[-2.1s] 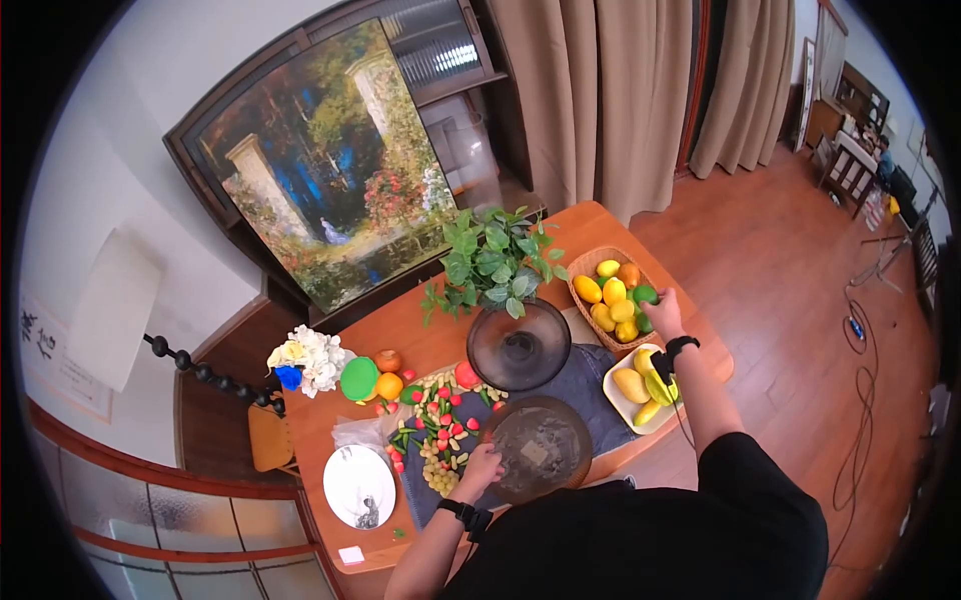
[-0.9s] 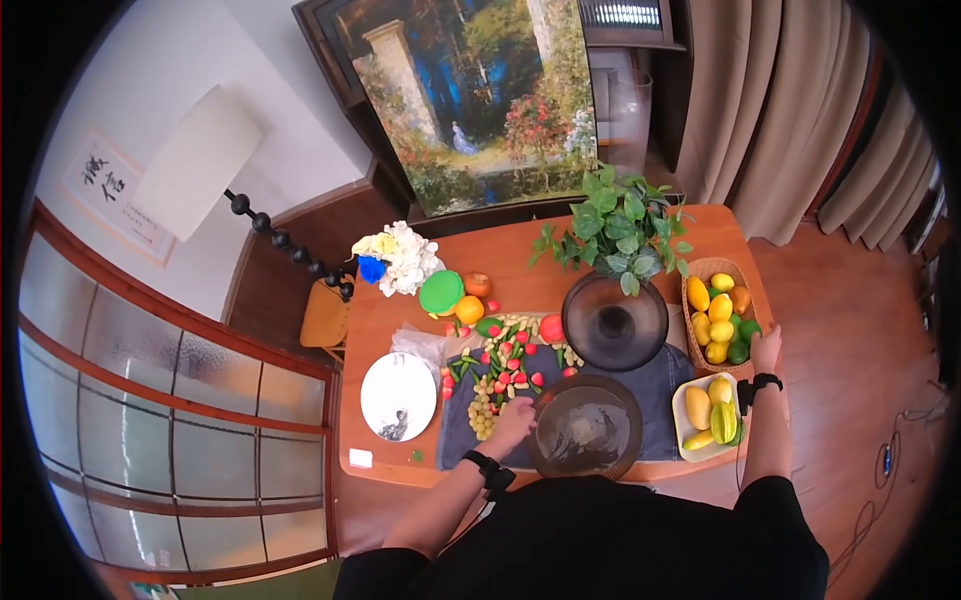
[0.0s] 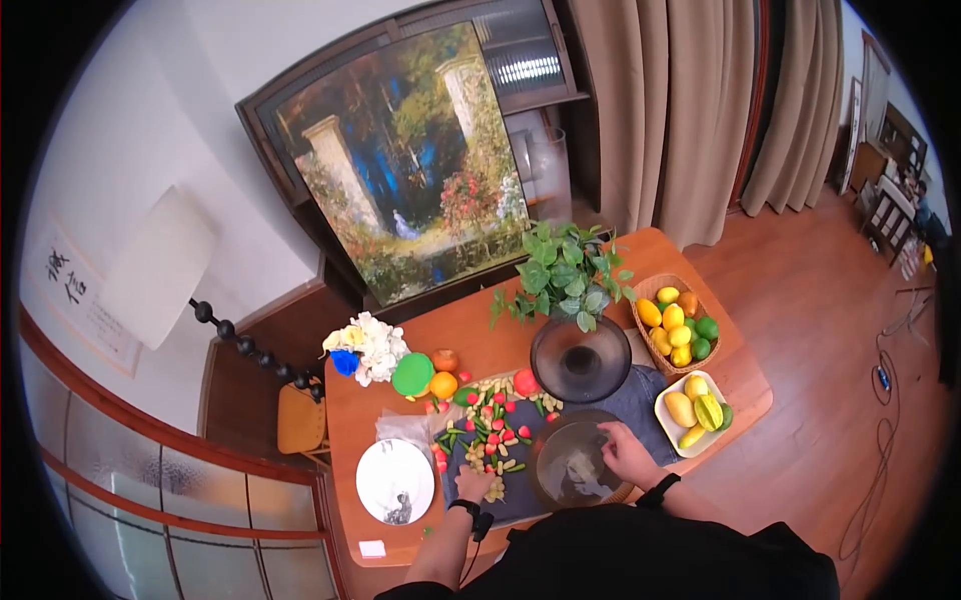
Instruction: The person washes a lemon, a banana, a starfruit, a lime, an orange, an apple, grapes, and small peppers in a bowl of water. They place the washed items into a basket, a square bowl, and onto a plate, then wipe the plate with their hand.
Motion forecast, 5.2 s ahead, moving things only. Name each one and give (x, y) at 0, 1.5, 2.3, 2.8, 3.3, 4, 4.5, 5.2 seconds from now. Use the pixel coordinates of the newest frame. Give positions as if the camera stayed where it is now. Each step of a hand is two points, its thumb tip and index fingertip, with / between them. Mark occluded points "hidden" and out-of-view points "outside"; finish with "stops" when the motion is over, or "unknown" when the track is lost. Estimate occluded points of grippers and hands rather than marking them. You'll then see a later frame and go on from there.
bunch of green grapes: (490, 483) (582, 467) (580, 474) (573, 471) (575, 444) (568, 464) (570, 457) (560, 466)
left hand: (495, 476)/(470, 470) (565, 463)/(561, 448) (563, 468)/(560, 463) (556, 450)/(551, 447) (513, 446)/(507, 442) (563, 445)/(573, 449) (565, 449)/(564, 447) (546, 451)/(550, 442)
right hand: (609, 449)/(604, 428) (589, 448)/(597, 429) (583, 466)/(571, 451) (579, 477)/(583, 458) (593, 454)/(588, 427) (579, 457)/(565, 451) (581, 466)/(577, 438) (575, 466)/(562, 450)

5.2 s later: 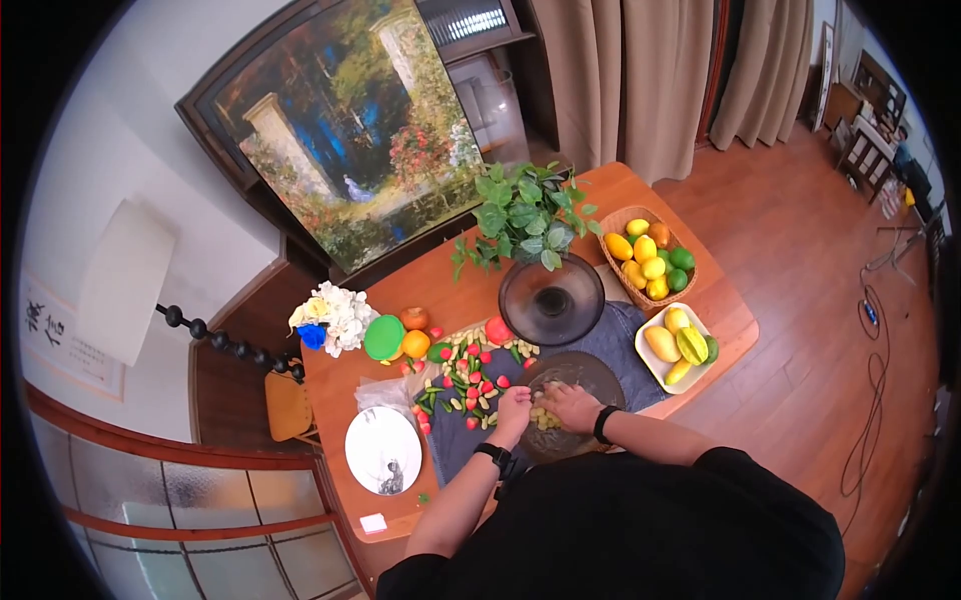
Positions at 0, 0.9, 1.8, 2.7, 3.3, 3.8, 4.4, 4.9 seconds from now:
bunch of green grapes: (542, 414) (557, 396) (658, 233) (661, 249) stops
green lime: (440, 352) (440, 352) (440, 352) (440, 352) (440, 352) (454, 361) (475, 373) (541, 419)
left hand: (526, 399)/(529, 390) (546, 383)/(547, 382) (516, 404)/(521, 399) (483, 405)/(485, 399) (450, 394)/(445, 388) (439, 359)/(438, 340) (479, 377)/(466, 362) (535, 408)/(543, 413)
right hand: (557, 413)/(542, 397) (551, 408)/(554, 379) (665, 241)/(661, 225) (669, 253)/(672, 243) (625, 289)/(624, 268) (604, 397)/(596, 375) (588, 403)/(581, 393) (560, 388)/(553, 398)

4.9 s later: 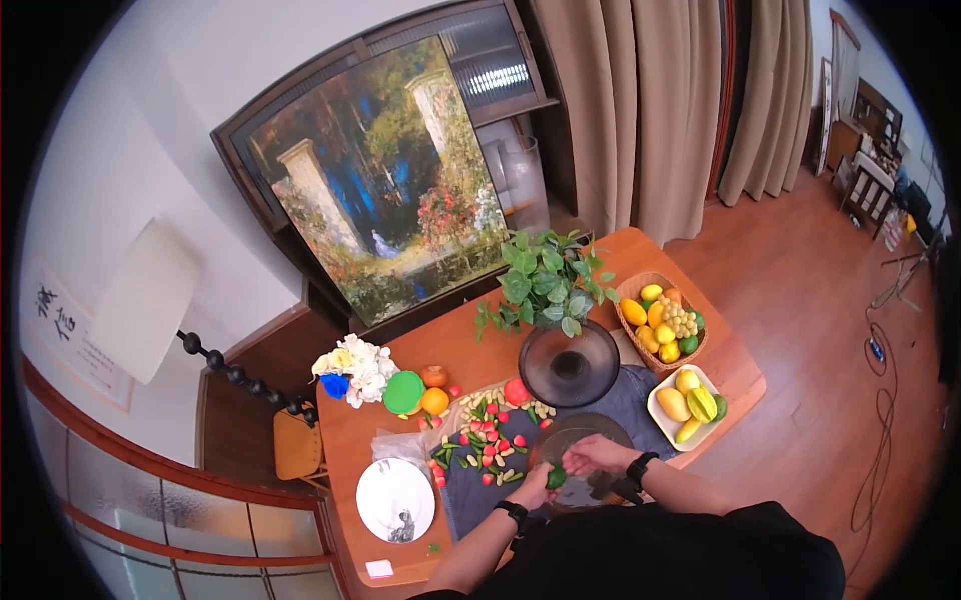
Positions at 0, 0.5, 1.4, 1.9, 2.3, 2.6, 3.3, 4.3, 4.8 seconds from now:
green lime: (556, 477) (557, 480) (560, 464) (575, 464) (562, 466) (565, 478) (574, 470) (570, 474) (566, 478)
left hand: (551, 466)/(558, 471) (556, 467)/(565, 476) (552, 448)/(560, 466) (562, 452)/(558, 460) (555, 451)/(563, 471) (568, 466)/(568, 471) (569, 458)/(575, 477) (568, 457)/(574, 475) (575, 472)/(570, 480)

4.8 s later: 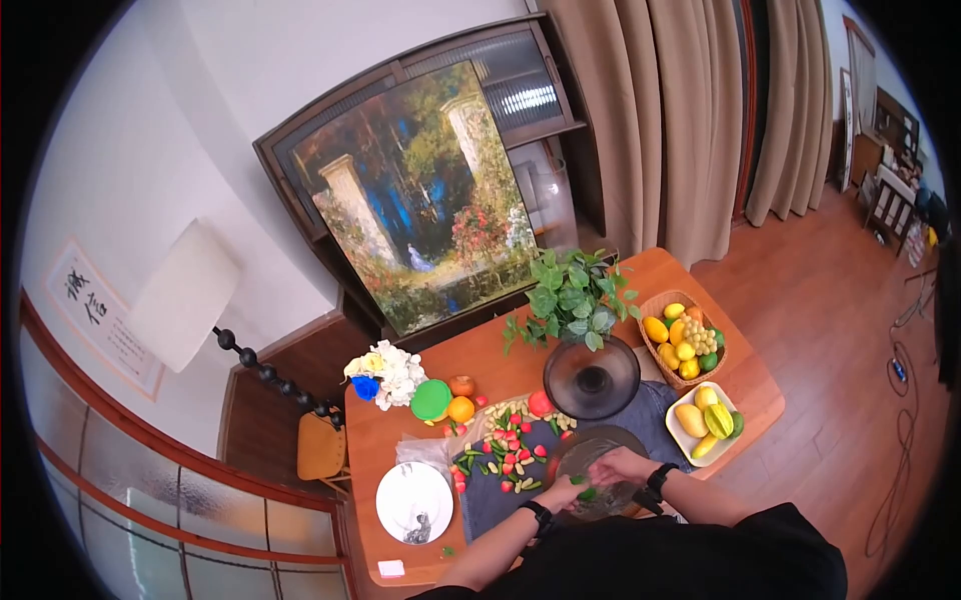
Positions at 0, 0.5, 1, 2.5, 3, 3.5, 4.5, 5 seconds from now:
green lime: (583, 487) (589, 478) (624, 431) (657, 309) stops
orange: (461, 409) (461, 409) (461, 409) (461, 409) (461, 409) (471, 406) (573, 484) (581, 490)
left hand: (591, 481)/(586, 489) (575, 464)/(580, 480) (572, 479)/(569, 476) (469, 430)/(451, 421) (474, 411)/(457, 400) (478, 417)/(458, 398) (573, 476)/(574, 479) (576, 472)/(588, 488)
right hand: (599, 461)/(593, 470) (587, 480)/(589, 472) (624, 438)/(626, 422) (660, 432)/(651, 413) (657, 477)/(652, 460) (643, 472)/(637, 454) (608, 459)/(606, 457) (591, 468)/(592, 468)

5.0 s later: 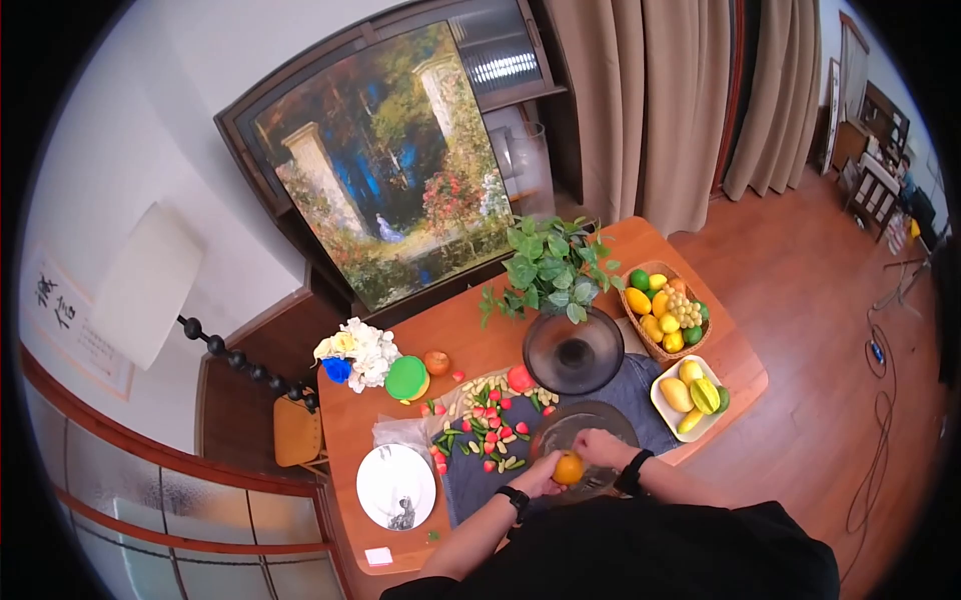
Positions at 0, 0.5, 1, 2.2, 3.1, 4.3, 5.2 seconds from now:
orange: (568, 469) (570, 461) (579, 468) (532, 468) (399, 489) (390, 489) (413, 502)
white plate with gray design: (396, 486) (396, 486) (396, 486) (396, 486) (396, 486) (396, 487) (420, 509)
clear plastic bag: (401, 432) (401, 432) (401, 432) (401, 432) (401, 432) (401, 432) (409, 450)
left hand: (562, 451)/(575, 466) (558, 445)/(576, 463) (582, 449)/(574, 439) (527, 468)/(524, 456) (386, 481)/(387, 493) (411, 515)/(415, 512) (429, 547)/(424, 539)
right hand: (578, 447)/(579, 447) (574, 447)/(574, 445) (572, 440)/(565, 463) (574, 450)/(577, 460) (602, 467)/(600, 461) (609, 463)/(607, 456) (610, 461)/(608, 457)

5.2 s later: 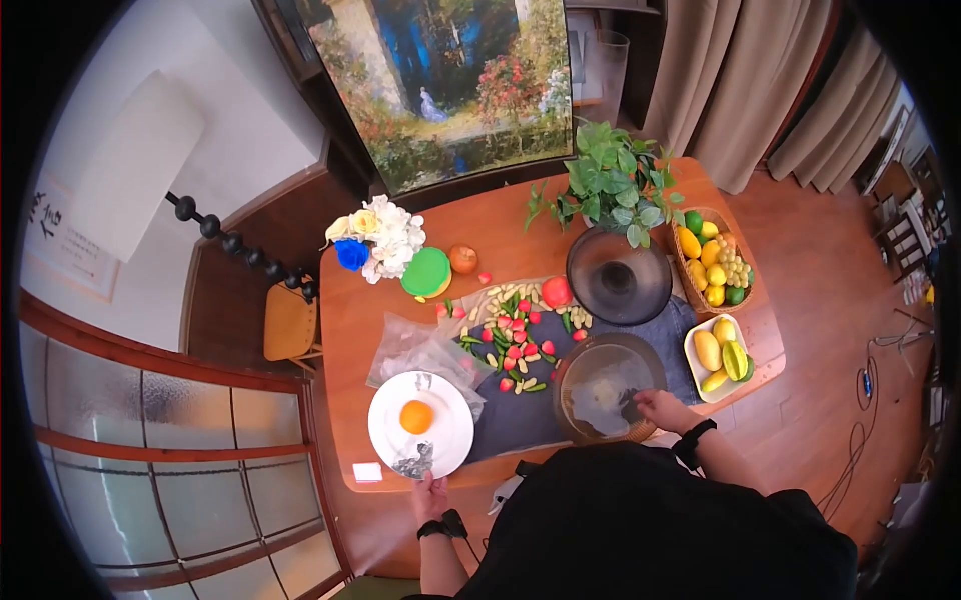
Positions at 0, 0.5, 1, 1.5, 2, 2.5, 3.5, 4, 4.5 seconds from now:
orange: (416, 417) (503, 445) (496, 420) (488, 427) (565, 367) (727, 322) stops
white plate with gray design: (420, 424) (479, 431) (475, 434) (469, 426) (494, 421) (494, 414) (491, 411) (540, 380) (601, 365)
left hand: (428, 471)/(423, 461) (469, 477)/(469, 467) (475, 477)/(474, 464) (463, 474)/(461, 462) (474, 467)/(474, 457) (473, 463)/(473, 453) (469, 465)/(469, 453) (473, 440)/(464, 437) (510, 402)/(494, 392)
right hand: (641, 406)/(638, 401) (634, 407)/(631, 401) (600, 401)/(594, 395) (503, 427)/(478, 401) (573, 390)/(571, 348) (722, 333)/(741, 310) (529, 391)/(528, 376) (583, 357)/(574, 354) (650, 355)/(642, 349)

